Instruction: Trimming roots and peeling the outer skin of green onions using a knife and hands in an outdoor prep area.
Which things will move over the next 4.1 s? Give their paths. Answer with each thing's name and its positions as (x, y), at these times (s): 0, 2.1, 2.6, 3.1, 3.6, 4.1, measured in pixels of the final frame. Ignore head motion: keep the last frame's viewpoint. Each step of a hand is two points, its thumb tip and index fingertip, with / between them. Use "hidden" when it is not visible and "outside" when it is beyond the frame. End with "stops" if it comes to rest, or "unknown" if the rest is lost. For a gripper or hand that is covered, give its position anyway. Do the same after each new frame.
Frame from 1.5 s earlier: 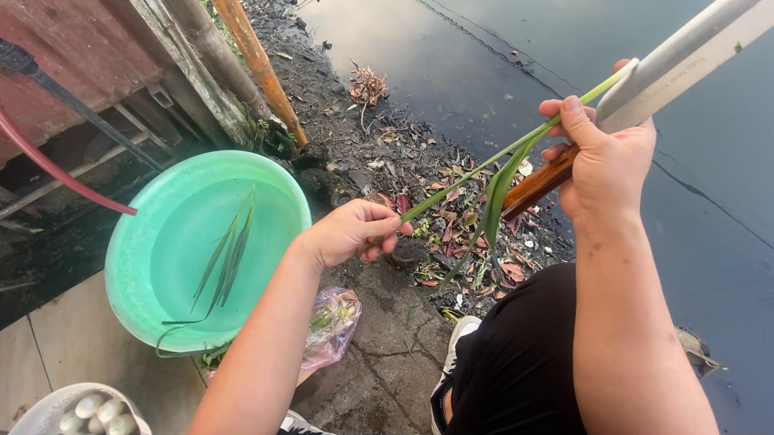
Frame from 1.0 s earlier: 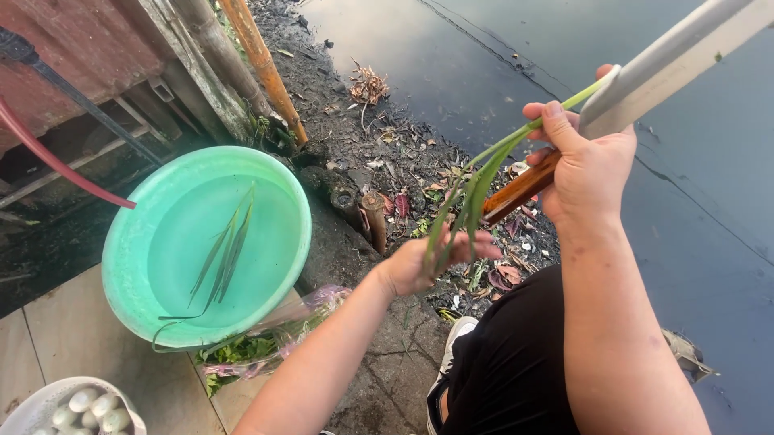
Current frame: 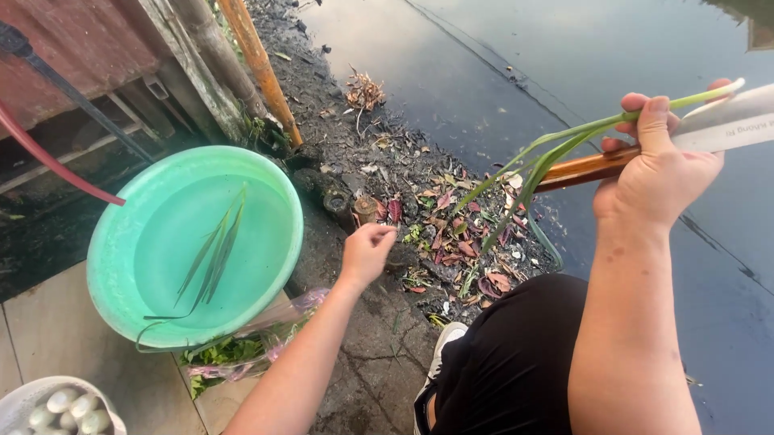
knife with wooden handle: (695, 130) (515, 196) (489, 215) (485, 228) (445, 174) (438, 174)
thin green onion: (580, 135) (489, 180) (246, 141) (170, 206) stops
pink plastic bag: (284, 329) (284, 329) (284, 329) (299, 330) (305, 314) (299, 326)
bunch of leafy greens: (242, 350) (242, 350) (242, 350) (242, 350) (257, 325) (265, 336)
left hand: (396, 235)/(395, 228) (411, 198)/(414, 160) (240, 159)/(246, 168) (255, 356)/(261, 360) (304, 313)/(305, 313) (263, 341)/(280, 337)
right hand: (656, 97)/(714, 82) (500, 138)/(491, 142) (474, 147)/(471, 153) (464, 163)/(463, 158) (410, 176)/(432, 145) (399, 182)/(425, 151)

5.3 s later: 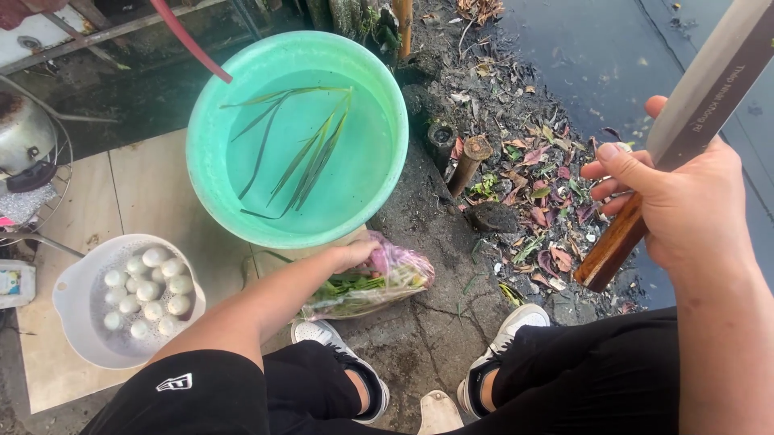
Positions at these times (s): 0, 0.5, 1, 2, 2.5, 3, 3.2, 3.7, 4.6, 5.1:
knife with wooden handle: (683, 130) (672, 129) (506, 192) (428, 254) (459, 231) (444, 244) (484, 221) (684, 90) (692, 77) (691, 169)
pink plastic bag: (389, 272) (395, 284) (398, 285) (384, 273) (419, 261) (402, 269) (371, 291) stops
bunch of leafy greens: (357, 285) (358, 294) (362, 295) (347, 282) (359, 263) (338, 235) (342, 257) (375, 263) stops
thick green onion: hidden hidden hidden hidden hidden hidden hidden hidden (516, 145) (470, 155)
left hand: (378, 251)/(384, 262) (380, 280)/(383, 271) (385, 279)/(389, 276) (412, 282)/(410, 281) (399, 297)/(401, 270) (395, 251)/(367, 211) (404, 288)/(399, 229) (395, 262)/(389, 242) (529, 154)/(538, 149) (667, 154)/(655, 166)
right hand: (599, 146)/(646, 109) (587, 148)/(632, 110) (458, 215)/(484, 204) (401, 282)/(435, 243) (449, 272)/(469, 229) (423, 279)/(460, 239) (446, 253)/(495, 226) (612, 89)/(657, 67) (691, 118)/(635, 110) (719, 218)/(700, 148)

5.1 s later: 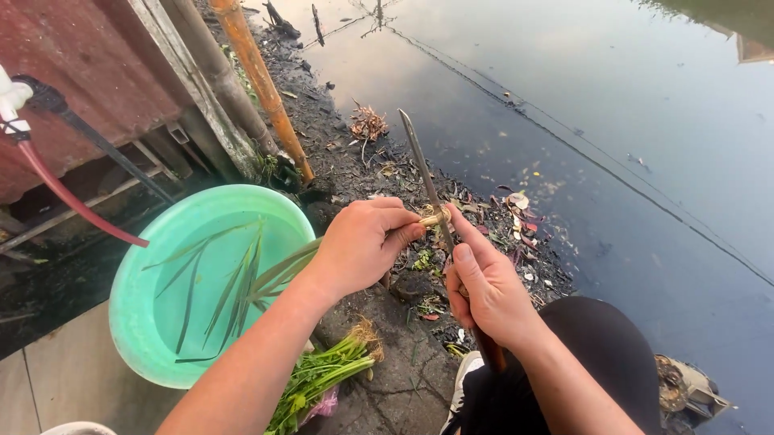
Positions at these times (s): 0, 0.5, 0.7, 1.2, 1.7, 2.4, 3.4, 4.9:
knife with wooden handle: (441, 224) (472, 209) (513, 199) (511, 184) (455, 150) (554, 136) (530, 144) (531, 154)
thick green onion: (308, 256) (351, 224) (427, 191) (383, 221) (424, 231) (500, 226) (473, 199) (473, 211)
left hand: (421, 220)/(425, 227) (464, 235)/(464, 239) (442, 189)/(448, 198) (376, 151)/(369, 145) (428, 181)/(422, 172) (497, 128)/(499, 120) (470, 155)/(479, 151) (483, 132)/(483, 140)
right hand: (462, 247)/(445, 210) (492, 223)/(461, 220) (522, 183)/(501, 195) (492, 190)/(539, 167) (412, 217)/(450, 139) (500, 187)/(523, 153) (471, 189)/(515, 145) (472, 192)/(509, 158)

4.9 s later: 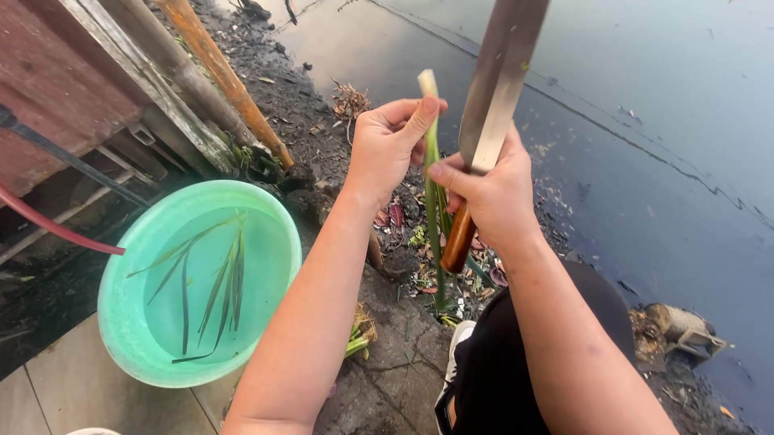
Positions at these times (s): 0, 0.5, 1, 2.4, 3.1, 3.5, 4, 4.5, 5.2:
knife with wooden handle: (490, 121) (625, 87) (655, 61) (695, 79) (464, 133) (464, 171) (398, 178) (404, 173) (384, 192)
thick green onion: (433, 187) (504, 146) (521, 117) (566, 99) (250, 183) (162, 277) stops
leafy celery stalk: hidden hidden hidden hidden hidden hidden hidden (305, 340) (229, 226)
left hand: (436, 101)/(441, 110) (435, 219)/(459, 224) (389, 229)/(394, 237) (399, 280)/(390, 264) (269, 196)/(278, 202) (276, 293)/(276, 314) (344, 352)/(352, 346) (341, 348)/(344, 346) (343, 207)/(331, 210)
right hand: (433, 167)/(469, 127) (547, 88)/(590, 83) (591, 49)/(635, 52) (631, 59)/(657, 65) (422, 146)/(455, 141) (434, 144)/(437, 161) (380, 160)/(389, 172) (386, 158)/(391, 166) (404, 201)/(372, 189)

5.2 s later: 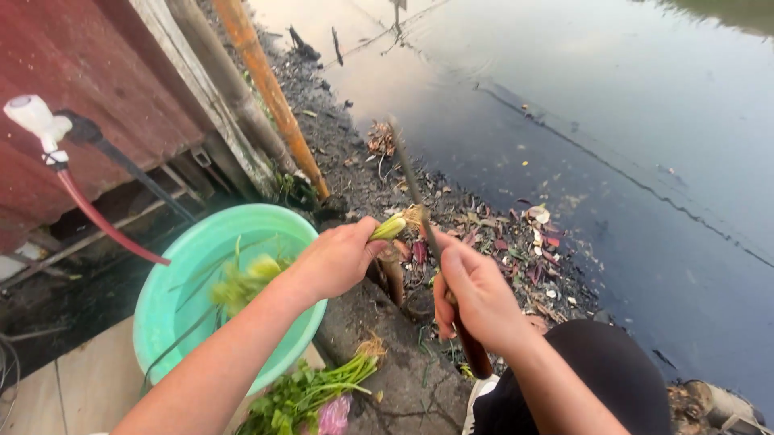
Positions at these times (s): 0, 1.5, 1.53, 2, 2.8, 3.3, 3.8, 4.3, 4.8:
knife with wooden handle: (429, 236) (499, 236) (501, 238) (678, 170) (549, 197) (461, 217) (437, 207) (432, 212) (414, 193)
leafy celery stalk: (302, 260) (335, 89) (341, 101) (520, 20) (470, 44) (203, 275) (236, 291) stops
leafy celery stalk: hidden hidden hidden hidden hidden hidden hidden (312, 368) (314, 330)
left hand: (383, 244)/(371, 245) (485, 108)/(449, 90) (489, 102)/(458, 89) outside outside (224, 264)/(210, 272) (366, 359)/(354, 361) (343, 337)/(343, 353) (328, 256)/(352, 275)
right hand: (449, 247)/(417, 231) (508, 225)/(472, 234) (514, 223)/(475, 231) (657, 194)/(644, 213) (530, 209)/(550, 202) (450, 221)/(457, 215) (421, 213)/(429, 209) (422, 229)/(417, 208) (408, 223)/(400, 209)

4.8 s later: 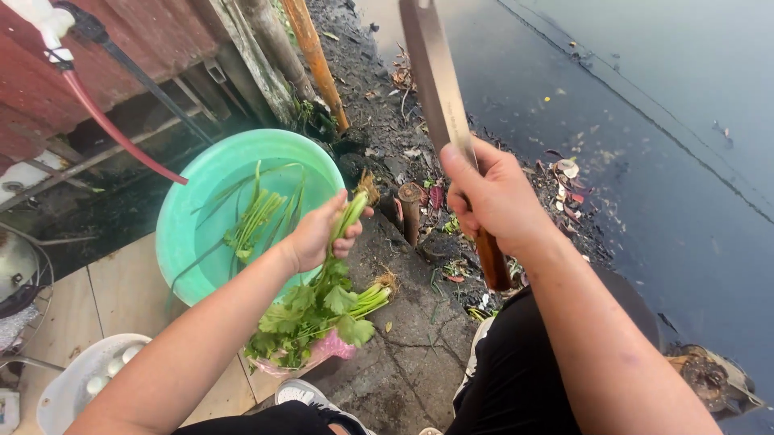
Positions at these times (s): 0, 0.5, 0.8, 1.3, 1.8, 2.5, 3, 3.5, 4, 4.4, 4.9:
knife with wooden handle: (450, 127) (431, 152) (446, 145) (468, 138) (582, 70) (674, 106) (719, 43) outside (647, 67) (517, 125) (489, 127)
leafy celery stalk: (329, 266) (372, 242) (372, 241) (383, 223) (397, 59) outside (514, 28) outside outside (209, 204) (231, 236)
left hand: (347, 192)/(371, 214) (377, 179)/(399, 181) (385, 184)/(405, 187) (407, 195)/(411, 213) (506, 82)/(492, 86) outside outside outside outside (240, 178)/(216, 168) (350, 244)/(346, 258)
right hand: (440, 162)/(432, 145) (382, 205)/(404, 177) (391, 192)/(419, 171) (409, 181)/(439, 162) (582, 128)/(586, 154) (636, 141)/(635, 126) (635, 100)/(620, 155) outside (600, 98)/(620, 104) (501, 142)/(520, 150) (473, 138)/(485, 144)

